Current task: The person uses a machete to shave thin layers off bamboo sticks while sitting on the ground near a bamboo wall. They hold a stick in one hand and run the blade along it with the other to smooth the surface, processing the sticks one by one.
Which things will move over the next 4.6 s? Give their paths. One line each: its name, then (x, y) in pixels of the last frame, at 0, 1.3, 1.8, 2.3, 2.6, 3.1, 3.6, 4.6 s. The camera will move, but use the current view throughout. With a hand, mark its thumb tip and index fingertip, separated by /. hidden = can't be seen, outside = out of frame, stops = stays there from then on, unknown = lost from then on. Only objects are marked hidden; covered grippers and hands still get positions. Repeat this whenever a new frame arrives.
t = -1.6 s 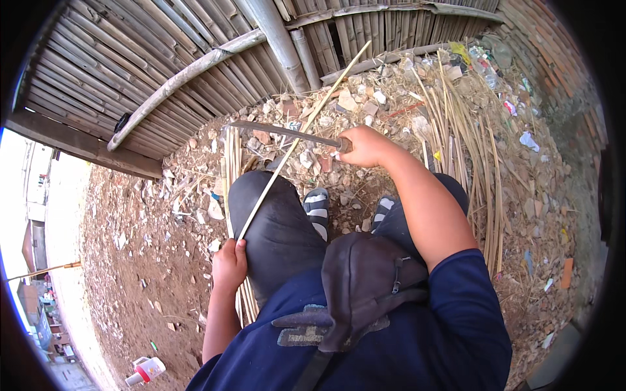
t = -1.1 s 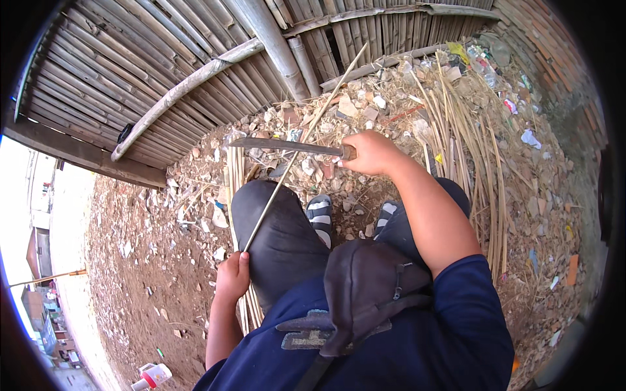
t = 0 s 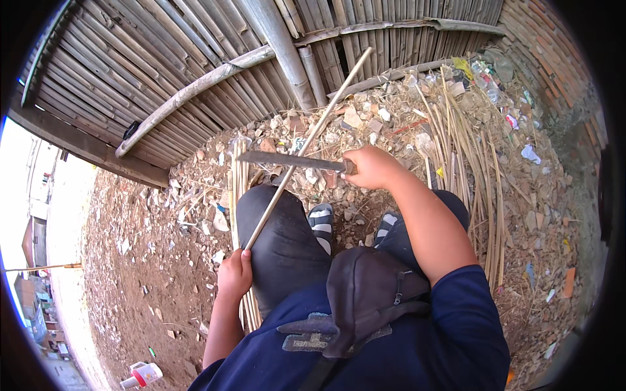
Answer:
machete: (296, 161) (286, 184) (348, 99) (345, 105) (341, 115) (390, 109) (488, 237) hidden
pale flat bamboo stick: (297, 159) (305, 164) (250, 160) (231, 219) (239, 218) hidden hidden hidden
left hand: (246, 250)/(243, 263) (248, 251)/(243, 261) (222, 266)/(222, 275) (231, 289)/(229, 294) (249, 289)/(238, 288) (258, 287)/(244, 281) (250, 277)/(236, 271) (215, 296)/(205, 291)
right hand: (348, 178)/(346, 165) (340, 187)/(343, 178) (375, 140)/(380, 135) (366, 147)/(373, 142) (362, 156)/(370, 149) (406, 156)/(418, 153) (475, 267)/(481, 268) (423, 289)/(429, 286)

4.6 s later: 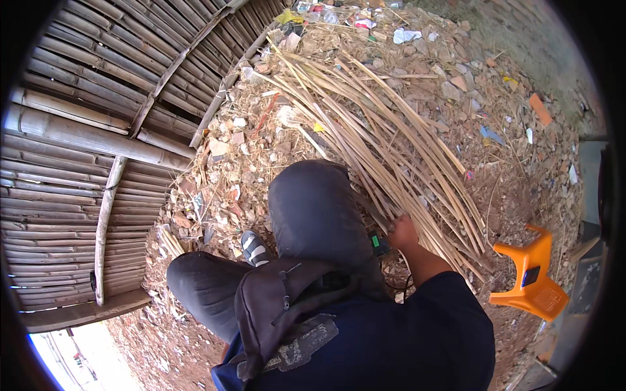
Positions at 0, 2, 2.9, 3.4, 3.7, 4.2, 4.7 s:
machete: hidden (415, 185) (431, 144) (319, 142) (293, 210) (178, 154) (179, 219)
long thin bamboo stick: hidden hidden (368, 132) (231, 145) (231, 241) (192, 268) (187, 234)
left hand: (232, 355)/(224, 356) (258, 318)/(255, 321) (229, 304)/(231, 303) (165, 280)/(149, 275) (178, 279)/(156, 263) (189, 312)/(188, 319) (208, 320)/(215, 328)
right hand: (389, 234)/(394, 227) (422, 219)/(428, 210) (448, 187)/(452, 179) (371, 186)/(379, 165) (348, 237)/(351, 209) (240, 163)/(244, 137) (215, 211)/(213, 195)

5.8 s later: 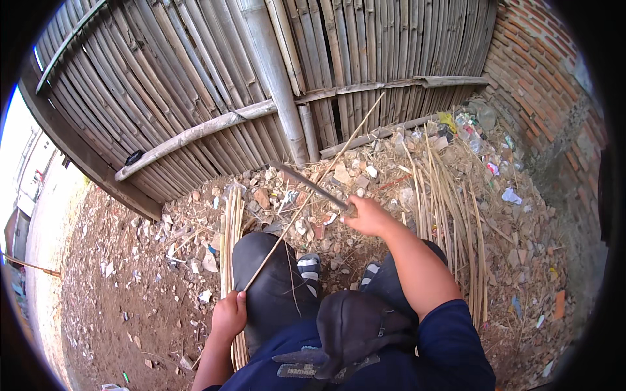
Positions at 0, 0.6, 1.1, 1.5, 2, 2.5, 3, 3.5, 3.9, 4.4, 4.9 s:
machete: (315, 188) (290, 224) (288, 227) (289, 224) (289, 226) (291, 208) (302, 199) (303, 200) (297, 199) (301, 194) (335, 185)
long thin bamboo stick: (291, 223) (290, 233) (289, 236) (286, 235) (289, 234) (289, 228) (284, 230) (285, 230) (283, 230) (284, 233) (284, 236)
right hand: (343, 220)/(349, 206) (330, 240)/(336, 224) (330, 242)/(334, 229) (331, 240)/(338, 229) (334, 238)/(336, 226) (335, 231)/(338, 223) (338, 229)/(341, 221) (337, 223)/(340, 214) (337, 223)/(341, 214) (342, 224)/(344, 216) (350, 211)/(351, 204)

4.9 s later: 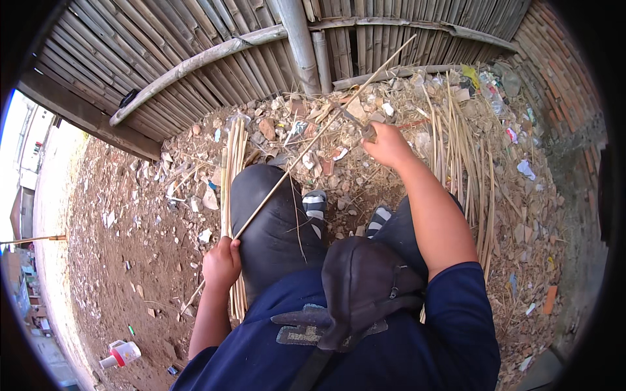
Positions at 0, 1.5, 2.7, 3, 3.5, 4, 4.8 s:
machete: (350, 116) (311, 139) (308, 134) (320, 129) (320, 125) (316, 122) (304, 149)
right hand: (365, 146)/(367, 139) (361, 165)/(365, 154) (359, 159)/(363, 151) (367, 155)/(371, 149) (364, 157)/(365, 143) (358, 159)/(361, 148) (354, 170)/(355, 159)

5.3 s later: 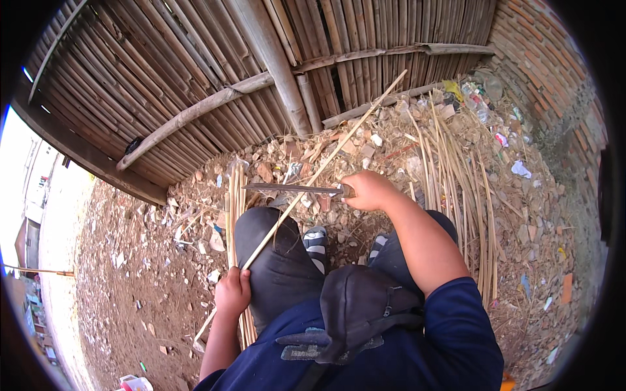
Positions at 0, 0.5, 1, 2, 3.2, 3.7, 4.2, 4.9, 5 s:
machete: (298, 189) (302, 173) (302, 172) (330, 144) (311, 161) (311, 159) (302, 174) (333, 142) (320, 152)
right hand: (346, 203)/(347, 193) (350, 196)/(354, 186) (348, 194)/(350, 183) (359, 177)/(363, 168) (353, 187)/(354, 174) (352, 187)/(354, 175) (352, 191)/(352, 177) (363, 172)/(366, 167) (356, 181)/(360, 175)

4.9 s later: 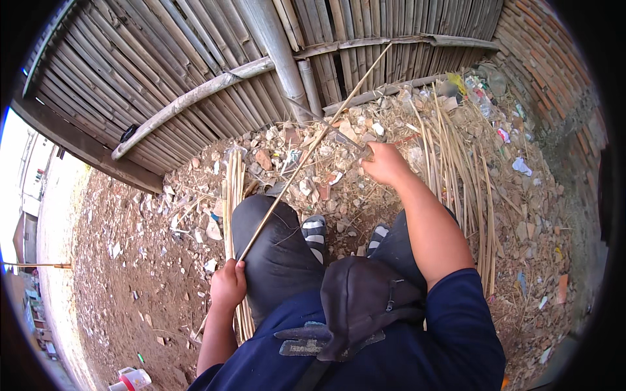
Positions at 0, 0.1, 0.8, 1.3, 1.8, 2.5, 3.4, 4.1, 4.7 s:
machete: (333, 130) (319, 140) (294, 181) (306, 157) (321, 133) (335, 138) (307, 151) stops
right hand: (364, 161)/(367, 156) (356, 170)/(360, 164) (348, 191)/(349, 182) (349, 182)/(352, 171) (354, 168)/(359, 157) (356, 169)/(361, 159) (350, 179)/(354, 168) (348, 181)/(353, 170) (349, 180)/(351, 173)

